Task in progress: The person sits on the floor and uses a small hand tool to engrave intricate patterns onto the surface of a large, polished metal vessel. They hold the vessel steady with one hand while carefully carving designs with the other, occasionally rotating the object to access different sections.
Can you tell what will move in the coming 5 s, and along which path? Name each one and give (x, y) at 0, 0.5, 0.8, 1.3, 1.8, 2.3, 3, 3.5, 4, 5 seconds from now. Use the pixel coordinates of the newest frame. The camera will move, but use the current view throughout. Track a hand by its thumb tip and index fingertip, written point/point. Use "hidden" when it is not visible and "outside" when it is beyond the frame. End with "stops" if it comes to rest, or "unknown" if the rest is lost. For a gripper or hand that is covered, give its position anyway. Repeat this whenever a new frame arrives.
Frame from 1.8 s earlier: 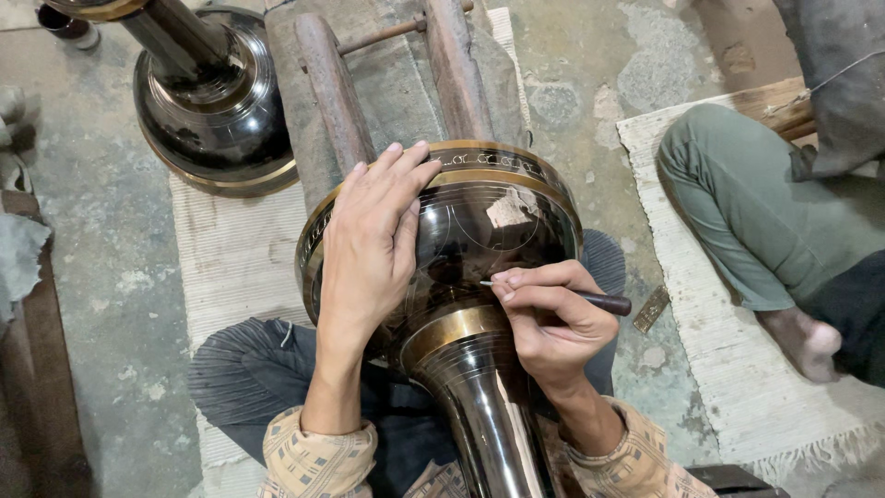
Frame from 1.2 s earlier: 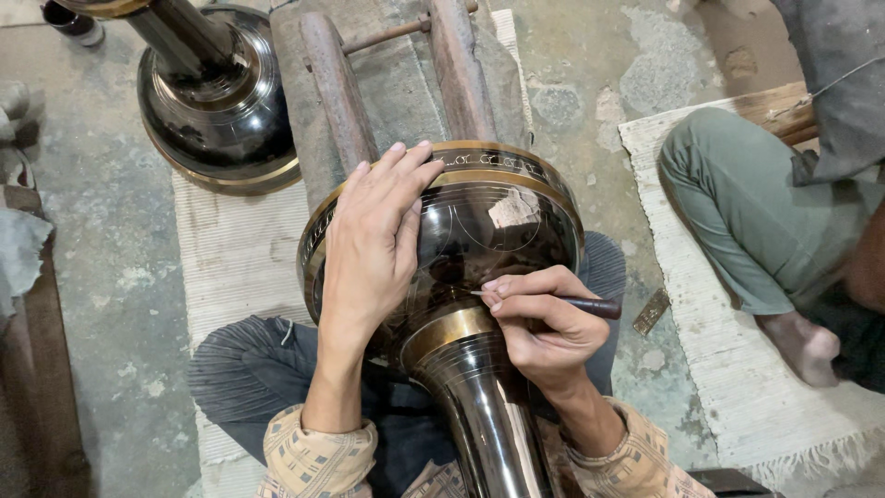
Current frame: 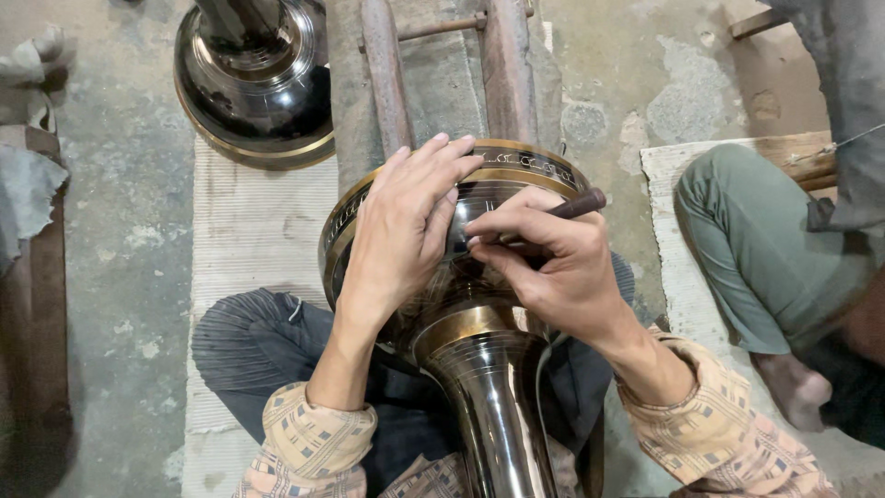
large black and brass vase: (463, 297) (463, 296) (461, 296) (462, 297) (465, 299) (465, 296) (468, 297) (469, 297) (471, 294) (483, 291)
dark-handled engraving tool: (543, 219) (536, 213) (536, 213) (536, 213) (537, 211) (544, 217) (555, 226) (562, 239) (573, 235) (609, 283)
right hand: (477, 248)/(473, 224) (468, 244)/(467, 226) (477, 244)/(477, 240) (476, 246)/(481, 247) (490, 250)/(484, 254) (502, 259)/(494, 263) (518, 263)/(505, 269) (526, 269)/(519, 279) (523, 270)/(524, 275) (547, 260)/(558, 270)

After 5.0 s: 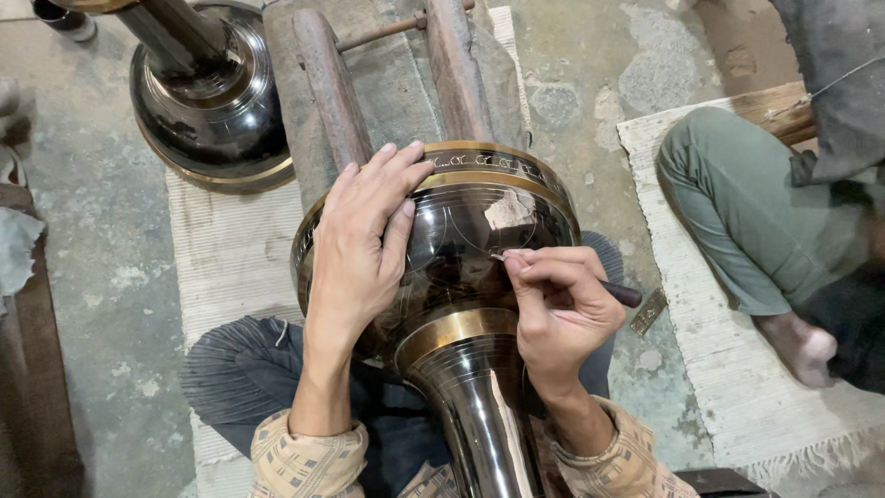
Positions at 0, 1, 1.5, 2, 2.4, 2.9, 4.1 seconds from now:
dark-handled engraving tool: (574, 278) (568, 287) (567, 288) (565, 289) (559, 296) (552, 300) (595, 265)
left hand: (408, 201)/(424, 163) (406, 200)/(423, 162) (405, 203)/(424, 162) (406, 202)/(423, 162) (403, 202)/(422, 162) (404, 201)/(420, 163) (421, 302)/(426, 245)
right hand: (510, 261)/(521, 270) (505, 269)/(514, 284) (503, 271)/(513, 285) (504, 272)/(515, 284) (497, 280)/(503, 292) (485, 290)/(494, 302) (581, 248)/(569, 240)

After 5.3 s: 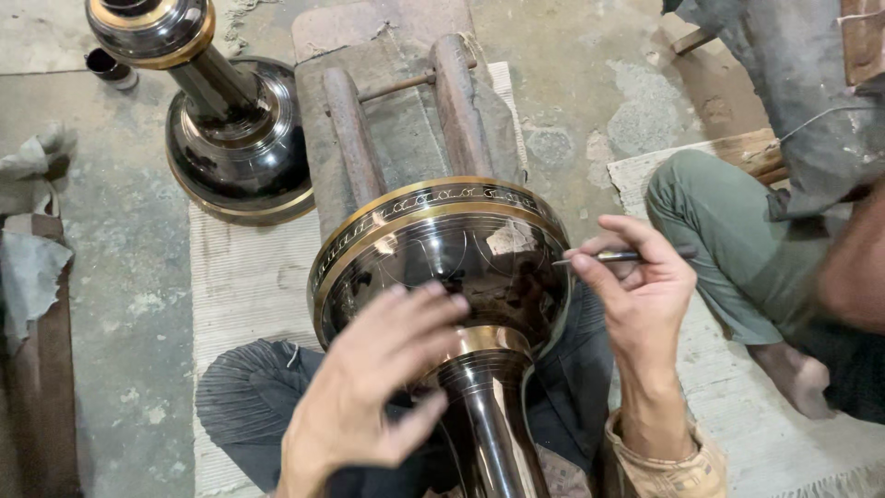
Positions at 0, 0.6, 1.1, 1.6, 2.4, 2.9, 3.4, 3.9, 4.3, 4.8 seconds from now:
dark-handled engraving tool: (618, 256) (547, 243) (548, 247) (548, 251) (550, 258) (551, 274) (551, 279) (551, 291) (549, 301) (548, 308)
left hand: (438, 382)/(457, 331) (430, 245)/(425, 198) (431, 246)/(423, 198) unknown
right hand: (574, 259)/(597, 221) (494, 250)/(496, 234) (493, 254)/(496, 251) (492, 257)/(495, 256) (493, 266)/(496, 264) (495, 281)/(496, 279) (494, 284)/(496, 285) (493, 293)/(499, 297) (494, 305)/(499, 310) (493, 312)/(498, 318)

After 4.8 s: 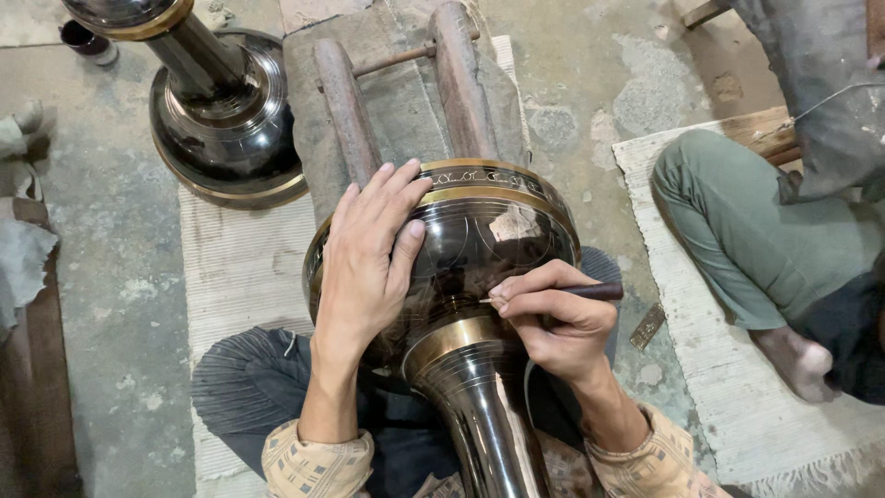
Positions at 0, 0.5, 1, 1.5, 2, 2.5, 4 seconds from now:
dark-handled engraving tool: (557, 295) (513, 229) (505, 225) (500, 223) (504, 223) (514, 235) (587, 290)
right hand: (499, 298)/(504, 305) (451, 263)/(451, 253) (453, 263)/(447, 261) (450, 263)/(457, 272) (470, 267)/(465, 278) (484, 275)/(478, 289) (534, 276)/(541, 278)

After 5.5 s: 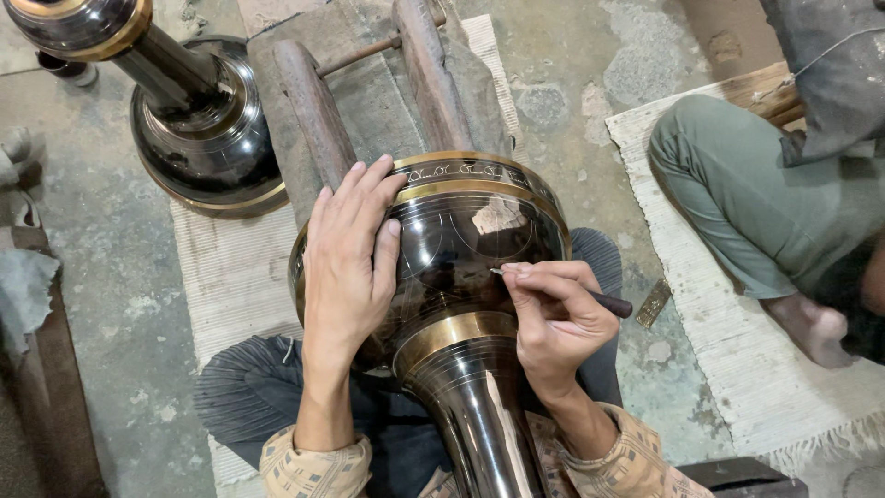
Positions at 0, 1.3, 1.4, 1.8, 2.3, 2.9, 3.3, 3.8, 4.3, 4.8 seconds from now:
large black and brass vase: (442, 307) (437, 310) (437, 311) (436, 314) (425, 319) stops
dark-handled engraving tool: (568, 292) (546, 309) (545, 309) (545, 301) (484, 227) (479, 223) (478, 225) (480, 228) (492, 234) (502, 241)
right hand: (510, 274)/(518, 276) (482, 300)/(488, 303) (482, 300)/(486, 304) (483, 297)/(489, 302) (427, 268)/(420, 254) (438, 260)/(436, 272) (423, 264)/(462, 274) (424, 272)/(466, 277) (439, 278)/(475, 283) (448, 280)/(484, 288)

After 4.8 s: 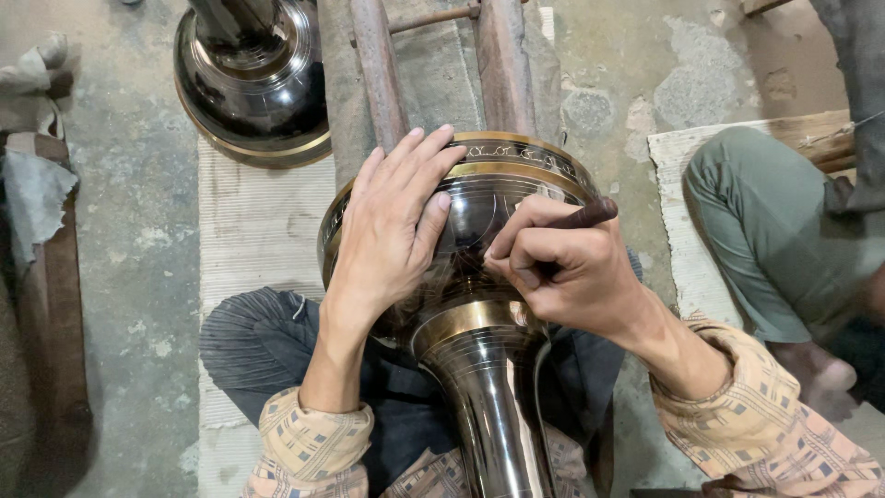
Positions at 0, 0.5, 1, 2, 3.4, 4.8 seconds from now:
dark-handled engraving tool: (559, 227) (567, 240) (576, 251) (612, 281) (603, 292) (578, 301)
right hand: (493, 258)/(532, 271) (506, 270)/(536, 283) (512, 276)/(544, 290) (552, 258)/(566, 256) (538, 263)/(549, 268) (509, 279)/(520, 285)

